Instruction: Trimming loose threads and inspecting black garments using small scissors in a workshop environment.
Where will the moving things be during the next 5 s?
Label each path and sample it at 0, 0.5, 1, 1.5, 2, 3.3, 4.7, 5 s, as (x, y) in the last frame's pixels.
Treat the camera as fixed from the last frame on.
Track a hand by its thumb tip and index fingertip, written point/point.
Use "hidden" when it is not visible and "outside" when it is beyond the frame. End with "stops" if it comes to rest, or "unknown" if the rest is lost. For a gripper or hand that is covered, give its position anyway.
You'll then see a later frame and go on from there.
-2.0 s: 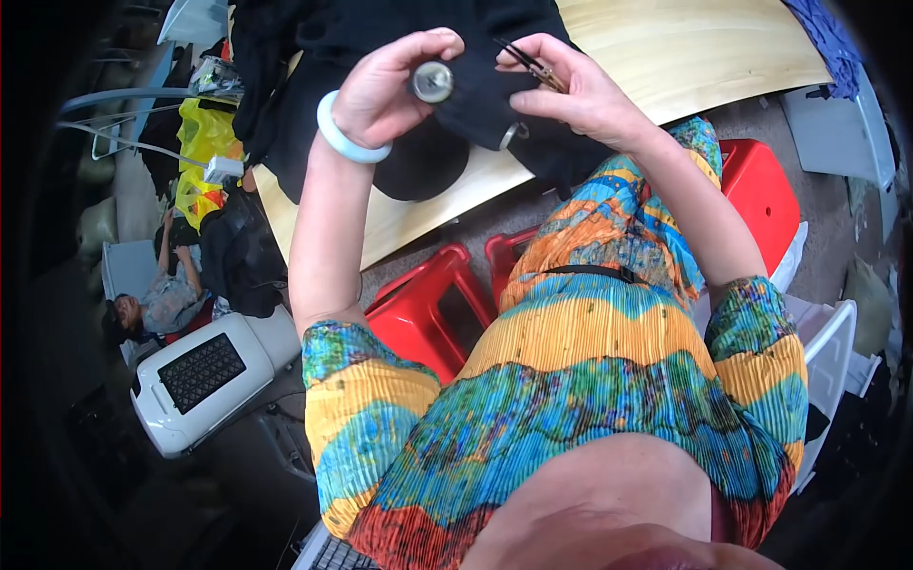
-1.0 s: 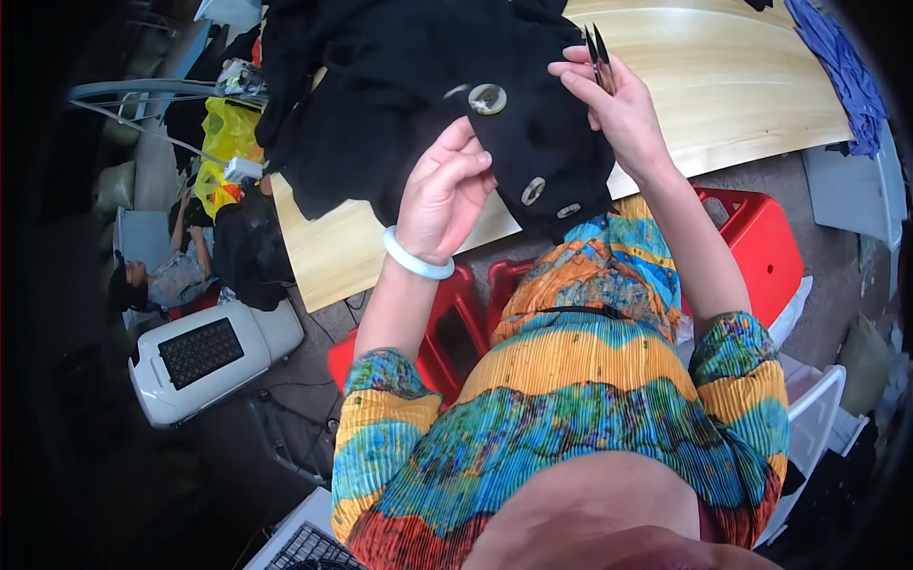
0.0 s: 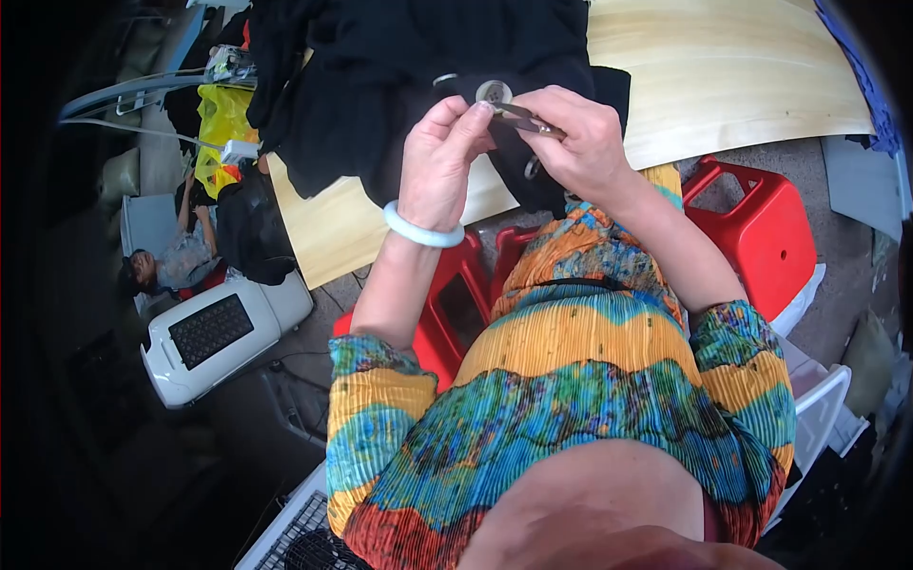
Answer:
small thread snips: (531, 121) (545, 108) (568, 108) (530, 105) (536, 81) (541, 92) (506, 116) (516, 117)
black buttoned cardigan: (435, 78) (438, 86) (430, 96) (437, 95) (432, 96) stops
left hand: (473, 106)/(483, 109) (462, 127)/(492, 104) (482, 144)/(471, 124) (509, 146)/(492, 140) (501, 132)/(497, 113) (487, 135)/(470, 94) (453, 122)/(467, 116) (465, 135)/(478, 131)
right hand: (529, 118)/(520, 107) (516, 137)/(498, 90) (525, 113)/(520, 102) (512, 123)/(522, 109) (511, 104)/(511, 105) (504, 126)/(502, 96) (492, 125)/(485, 104) (504, 116)/(502, 102)

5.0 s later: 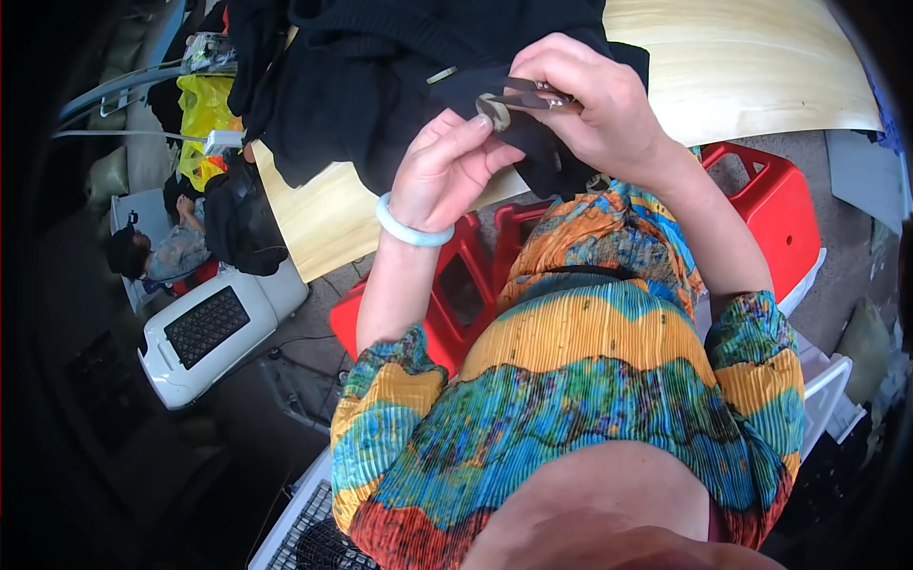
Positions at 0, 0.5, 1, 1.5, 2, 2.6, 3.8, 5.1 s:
small thread snips: (542, 97) (571, 97) (546, 140) (543, 136) (531, 137) (580, 76) (591, 30) (578, 87)
left hand: (480, 115)/(495, 111) (460, 132)/(476, 89) (456, 150)/(462, 91) (467, 146)/(469, 90) (467, 146)/(474, 101) (397, 85)/(452, 49) (418, 87)/(473, 86) (444, 129)/(484, 82)
right hand: (528, 95)/(527, 80) (583, 125)/(578, 92) (549, 160)/(548, 135) (543, 154)/(543, 126) (530, 151)/(533, 127) (547, 106)/(543, 48) (545, 63)/(551, 32) (535, 112)/(528, 49)

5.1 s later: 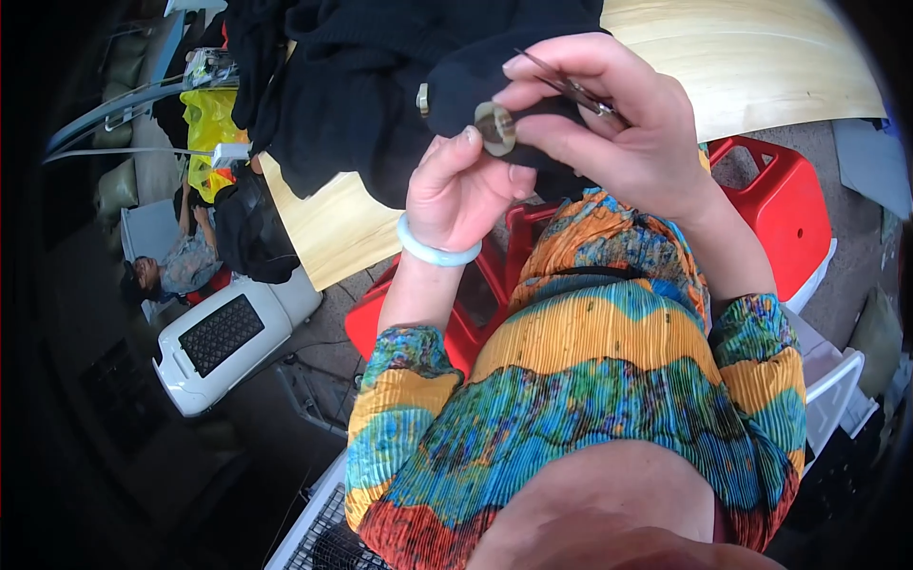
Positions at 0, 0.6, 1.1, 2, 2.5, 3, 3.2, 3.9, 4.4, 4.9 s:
small thread snips: (578, 93) (614, 66) (564, 156) (554, 154) (603, 129) (616, 89) (618, 88) (595, 86) (592, 101) (596, 79)
left hand: (447, 139)/(485, 89) (473, 155)/(489, 107) (473, 164)/(485, 113) (457, 157)/(481, 108) (485, 94)/(532, 100) (470, 92)/(521, 90) (460, 82)/(515, 84) (491, 154)/(478, 97) (472, 125)/(467, 80) (466, 142)/(488, 138)
right hand: (536, 119)/(525, 56) (602, 91)/(594, 54) (558, 178)/(562, 145) (552, 171)/(560, 134) (574, 134)/(577, 94) (583, 108)/(579, 74) (584, 98)/(578, 59) (569, 111)/(555, 59) (569, 120)/(552, 82) (511, 9)/outside

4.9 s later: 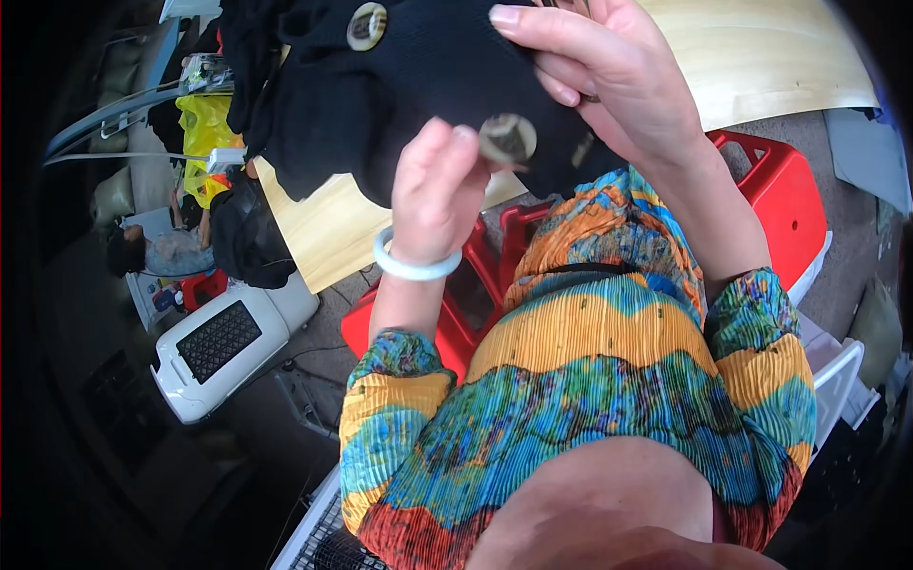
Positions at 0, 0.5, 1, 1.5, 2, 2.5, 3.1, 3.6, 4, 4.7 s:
small thread snips: (583, 74) (587, 47) (583, 88) (570, 91) (564, 104) (592, 133) (576, 130) (574, 134) (572, 133) (574, 101)
left hand: (457, 137)/(478, 132) (444, 106)/(471, 100) (484, 103)/(497, 105) (498, 110)/(511, 113) (497, 130)/(503, 91) (489, 138)/(496, 100) (497, 140)/(498, 101) (503, 144)/(509, 103) (503, 145)/(509, 107) (504, 139)/(490, 88)
right hand: (497, 5)/outside (555, 68)/(544, 32) (551, 103)/(545, 60) (542, 97)/(542, 75) (539, 113)/(537, 89) (583, 151)/(583, 105) (569, 150)/(572, 110) (570, 152)/(566, 110) (567, 151)/(568, 117) (540, 133)/(537, 62)

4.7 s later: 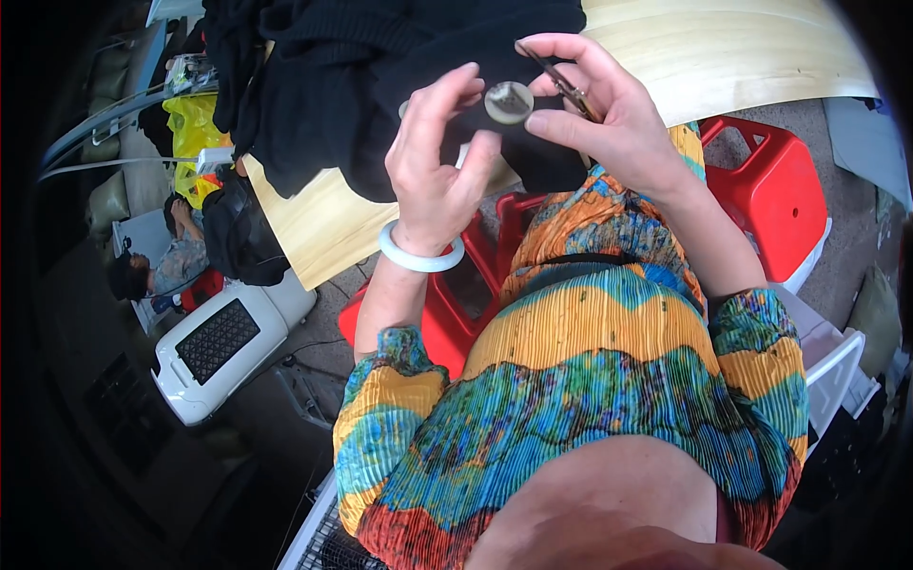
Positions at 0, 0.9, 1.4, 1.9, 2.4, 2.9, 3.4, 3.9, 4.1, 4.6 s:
small thread snips: (565, 87) (545, 129) (575, 99) (564, 134) (541, 158) (538, 153) (557, 149) (515, 159) (564, 74) (556, 150)
black buttoned cardigan: (425, 71) (420, 83) (426, 90) (425, 96) (427, 91) stops
left hand: (491, 129)/(475, 76) (443, 137)/(482, 148) (454, 152)/(477, 120) (455, 153)/(479, 102) (443, 167)/(453, 109) (452, 169)/(454, 106) (448, 166)/(457, 105) (468, 160)/(485, 134) (465, 166)/(477, 116) (464, 179)/(467, 108)
right hand: (529, 121)/(524, 47) (521, 142)/(512, 70) (540, 120)/(528, 59) (547, 166)/(550, 106) (544, 181)/(541, 144) (533, 176)/(540, 142) (543, 173)/(545, 123) (533, 141)/(523, 132) (551, 78)/(538, 54) (546, 176)/(547, 133)

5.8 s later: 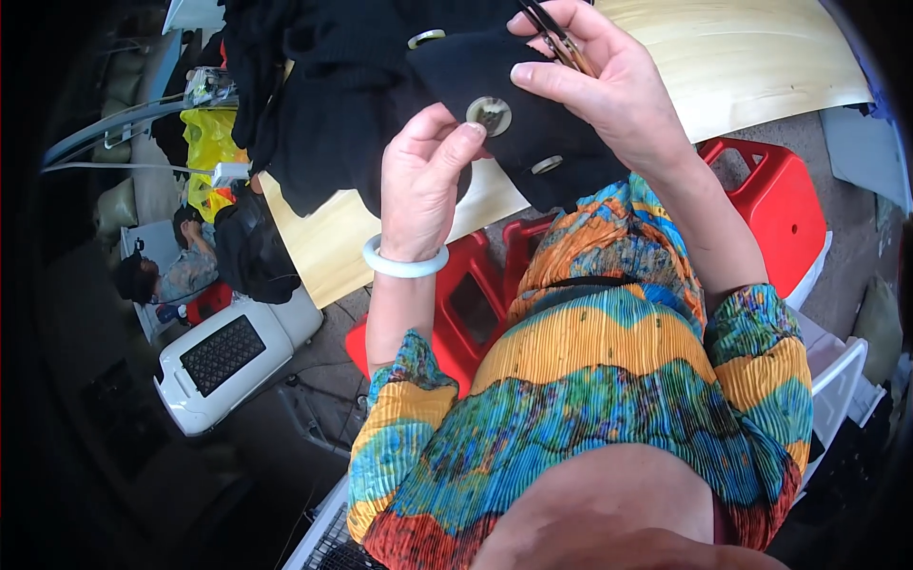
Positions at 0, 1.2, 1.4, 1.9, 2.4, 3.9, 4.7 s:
small thread snips: (556, 40) (558, 137) (562, 109) (563, 134) (610, 74) (560, 156) (594, 106)
black buttoned cardigan: (435, 83) (438, 89) (440, 90) (443, 90) (448, 88) (453, 86) (455, 94)
left hand: (472, 124)/(477, 117) (486, 145)/(500, 124) (490, 156)/(502, 133) (462, 150)/(476, 122) (475, 157)/(488, 121) (492, 163)/(502, 124) (454, 136)/(473, 96)
right hand: (517, 70)/(517, 31) (554, 133)/(549, 116) (557, 103)/(552, 85) (549, 138)/(553, 117) (589, 93)/(581, 56) (562, 168)/(558, 150) (564, 127)/(554, 69)

